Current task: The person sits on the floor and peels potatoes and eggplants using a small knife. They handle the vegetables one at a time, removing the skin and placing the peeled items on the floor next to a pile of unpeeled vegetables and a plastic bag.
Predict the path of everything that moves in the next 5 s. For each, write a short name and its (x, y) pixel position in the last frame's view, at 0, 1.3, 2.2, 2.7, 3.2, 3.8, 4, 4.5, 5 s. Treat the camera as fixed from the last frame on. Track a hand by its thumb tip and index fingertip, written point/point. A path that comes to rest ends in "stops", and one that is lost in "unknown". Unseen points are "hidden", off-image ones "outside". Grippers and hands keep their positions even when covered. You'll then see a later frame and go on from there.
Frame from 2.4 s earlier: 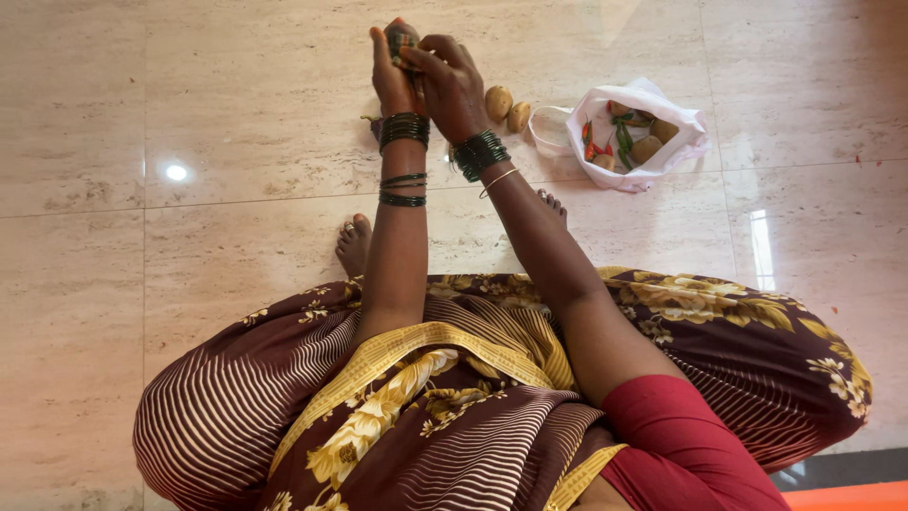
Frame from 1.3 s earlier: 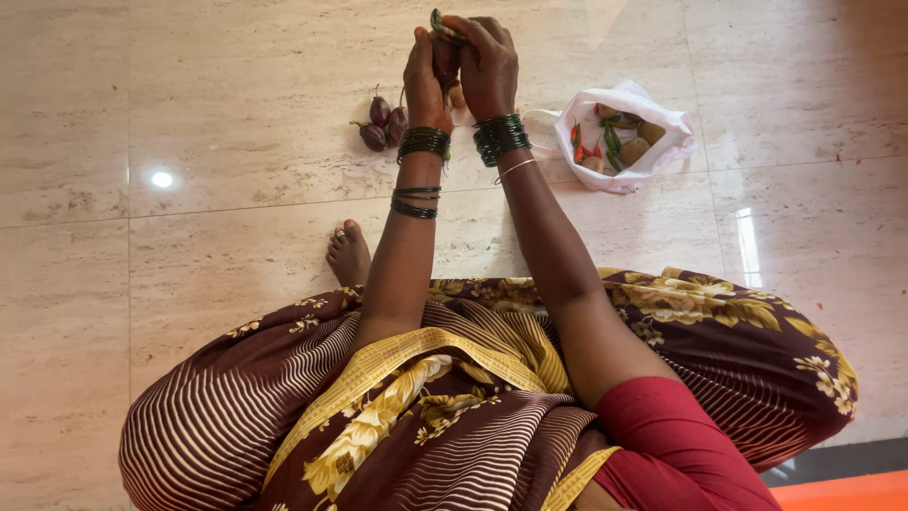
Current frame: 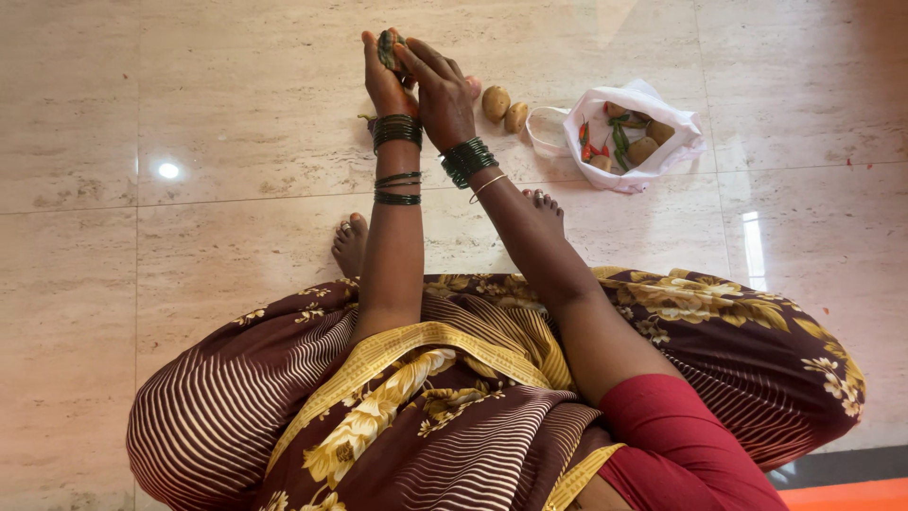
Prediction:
small purple eggplant: (396, 57) (450, 31) (451, 37) (452, 38) (455, 34) (468, 27) (467, 25) (409, 39) (402, 41)
small green checked cloth: (389, 48) (461, 17) (451, 21) (450, 23) (471, 21) (499, 29) (497, 28) (408, 27) (403, 44)
left hand: (364, 40)/(392, 33) (429, 26)/(451, 28) (442, 28)/(455, 28) (442, 33)/(452, 27) (430, 30)/(442, 28) (441, 35)/(444, 18) (455, 31)/(457, 13) (394, 26)/(423, 32) (368, 28)/(394, 19)
right hand: (417, 74)/(403, 46) (477, 41)/(472, 2) (488, 34)/(467, 4) (487, 44)/(466, 6) (472, 38)/(476, 3) (474, 31)/(486, 2) (475, 28)/(485, 14) (428, 53)/(425, 25) (427, 65)/(412, 49)

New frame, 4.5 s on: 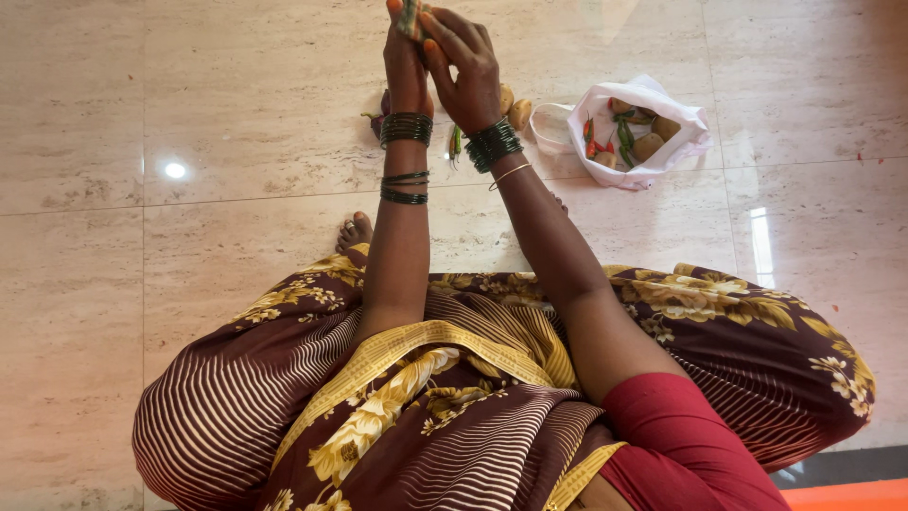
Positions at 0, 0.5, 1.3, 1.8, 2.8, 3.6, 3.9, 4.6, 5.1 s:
small purple eggplant: (411, 31) (404, 32) (404, 28) (425, 40) (435, 51) (443, 50) (418, 51) stops
small green checked cloth: (410, 18) (405, 36) (407, 48) (426, 18) (431, 21) (446, 14) (416, 29) (420, 23) (438, 5)
left hand: (396, 17)/(426, 24) (370, 19)/(396, 10) (363, 14)/(397, 4) (394, 8)/(423, 17) (414, 11)/(430, 18) (426, 18)/(439, 13) (403, 15)/(413, 4) (400, 6)/(417, 27) (379, 3)/(417, 10)
right hand: (430, 45)/(427, 16) (429, 57)/(414, 40) (429, 59)/(418, 49) (441, 48)/(439, 25) (456, 42)/(445, 21) (465, 33)/(458, 13) (440, 51)/(428, 28) (442, 44)/(428, 18) (460, 28)/(452, 4)

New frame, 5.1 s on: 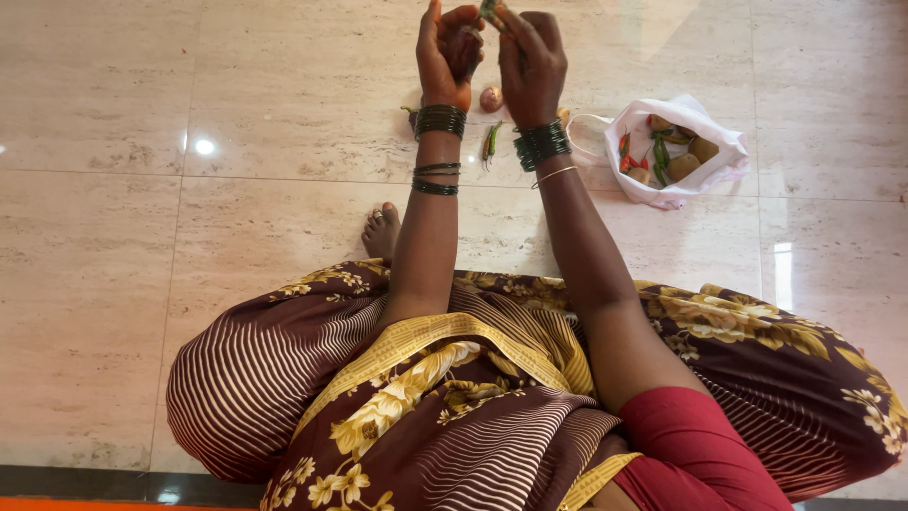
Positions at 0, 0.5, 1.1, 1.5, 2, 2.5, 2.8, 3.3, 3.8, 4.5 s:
small purple eggplant: (463, 48) (455, 45) (464, 38) (444, 41) (469, 43) (471, 41) (488, 44) (452, 28) (487, 41) (473, 49)
small green checked cloth: (490, 11) (457, 32) (498, 10) (452, 32) (489, 11) (469, 37) (498, 8) (453, 22) (485, 15) (475, 17)
left hand: (431, 7)/(466, 15) (419, 14)/(453, 12) (455, 12)/(466, 3) (416, 10)/(445, 9) (442, 10)/(465, 12) (427, 26)/(467, 18) (440, 26)/(484, 19) (419, 15)/(444, 15) (459, 8)/(480, 15) (449, 8)/(470, 11)
right hand: (507, 34)/(502, 11) (479, 53)/(464, 33) (513, 30)/(508, 6) (471, 58)/(459, 33) (504, 36)/(499, 10) (491, 52)/(479, 39) (522, 31)/(513, 0) (471, 50)/(466, 28) (511, 43)/(496, 5) (504, 46)/(492, 8)

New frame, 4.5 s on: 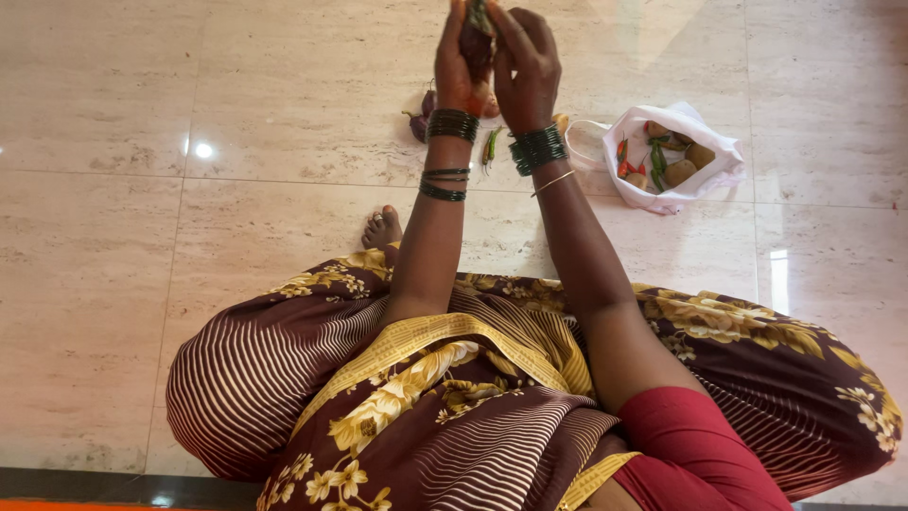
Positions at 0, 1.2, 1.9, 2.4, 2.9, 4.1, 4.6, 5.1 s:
small purple eggplant: (475, 50) (446, 36) (493, 39) (497, 39) (475, 39) (468, 40) (464, 42) (485, 35)
small green checked cloth: (478, 17) (450, 36) (503, 16) (495, 20) (484, 32) (500, 16) (464, 17) (511, 32)
left hand: (453, 9)/(473, 13) (403, 31)/(443, 15) (458, 8)/(494, 18) (460, 16)/(494, 3) (450, 12)/(470, 6) (427, 21)/(460, 15) (426, 15)/(461, 1) (465, 23)/outside
right hand: (507, 47)/(496, 9) (478, 58)/(461, 29) (522, 39)/(514, 6) (490, 53)/(502, 10) (503, 46)/(497, 32) (506, 36)/(511, 7) (469, 61)/(477, 10) (510, 42)/(517, 18)

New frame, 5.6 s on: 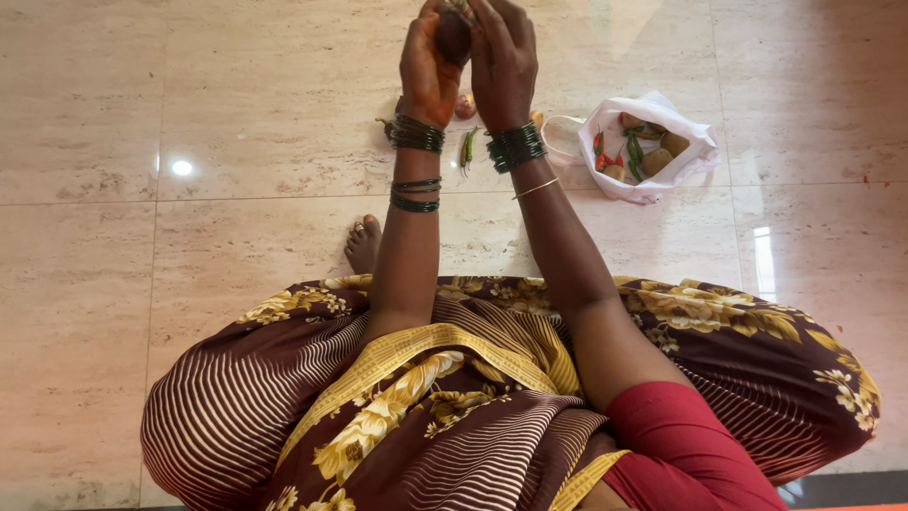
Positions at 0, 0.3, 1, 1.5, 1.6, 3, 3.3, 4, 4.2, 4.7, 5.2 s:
small purple eggplant: (453, 37) (482, 28) (466, 42) (454, 40) (454, 46) (403, 162) (392, 133) (407, 159) stops
small green checked cloth: (463, 11) (462, 14) (460, 21) (459, 25) (456, 35) hidden hidden (651, 150) (651, 150) (609, 126) (556, 96)
brown potato: (655, 160) (655, 160) (655, 160) (655, 160) (655, 160) (655, 160) (655, 160) (653, 145) (652, 141) (651, 132) (575, 68)
left hand: (426, 19)/outside (469, 33)/(478, 1) (444, 17)/outside (411, 25)/(454, 5) (410, 31)/(451, 7) (420, 157)/(382, 158) (402, 137)/(383, 129) (506, 135)/(508, 127) (503, 136)/(508, 130) (506, 134)/(510, 130) (502, 77)/(509, 75)
right hand: (476, 31)/(476, 1) (509, 25)/(502, 1) (478, 42)/(474, 1) (480, 45)/(468, 8) (477, 49)/(462, 11) unknown

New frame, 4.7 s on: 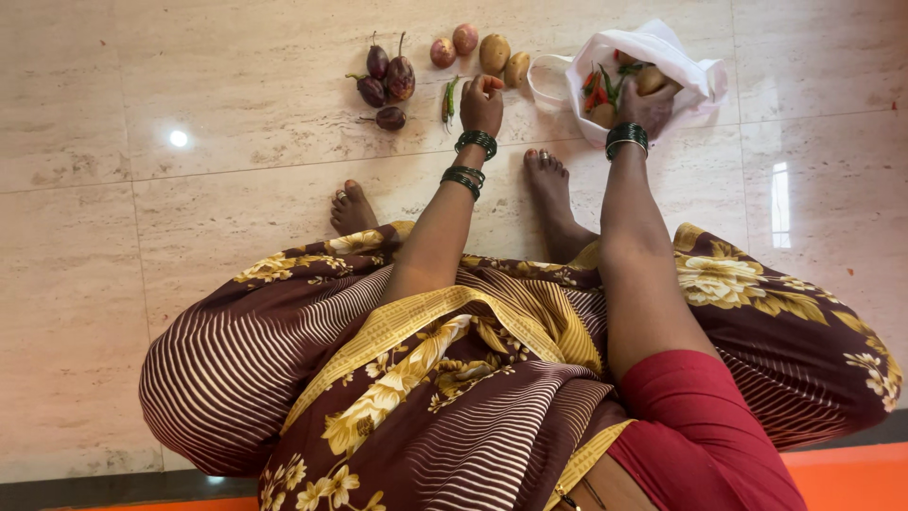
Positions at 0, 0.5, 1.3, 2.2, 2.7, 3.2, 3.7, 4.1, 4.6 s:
small green checked cloth: (609, 69) (547, 40) outside (415, 26) outside outside outside (384, 23) outside
brown potato: (651, 81) (557, 17) (449, 40) (395, 67) (406, 78) (395, 46) (400, 69) (384, 55) (393, 71)
left hand: (495, 87)/(499, 82) (484, 22)/(492, 18) outside outside outside outside outside outside outside
right hand: (636, 77)/(674, 76) outside outside (435, 47)/outside outside (435, 36)/outside outside (412, 22)/outside (429, 14)/outside

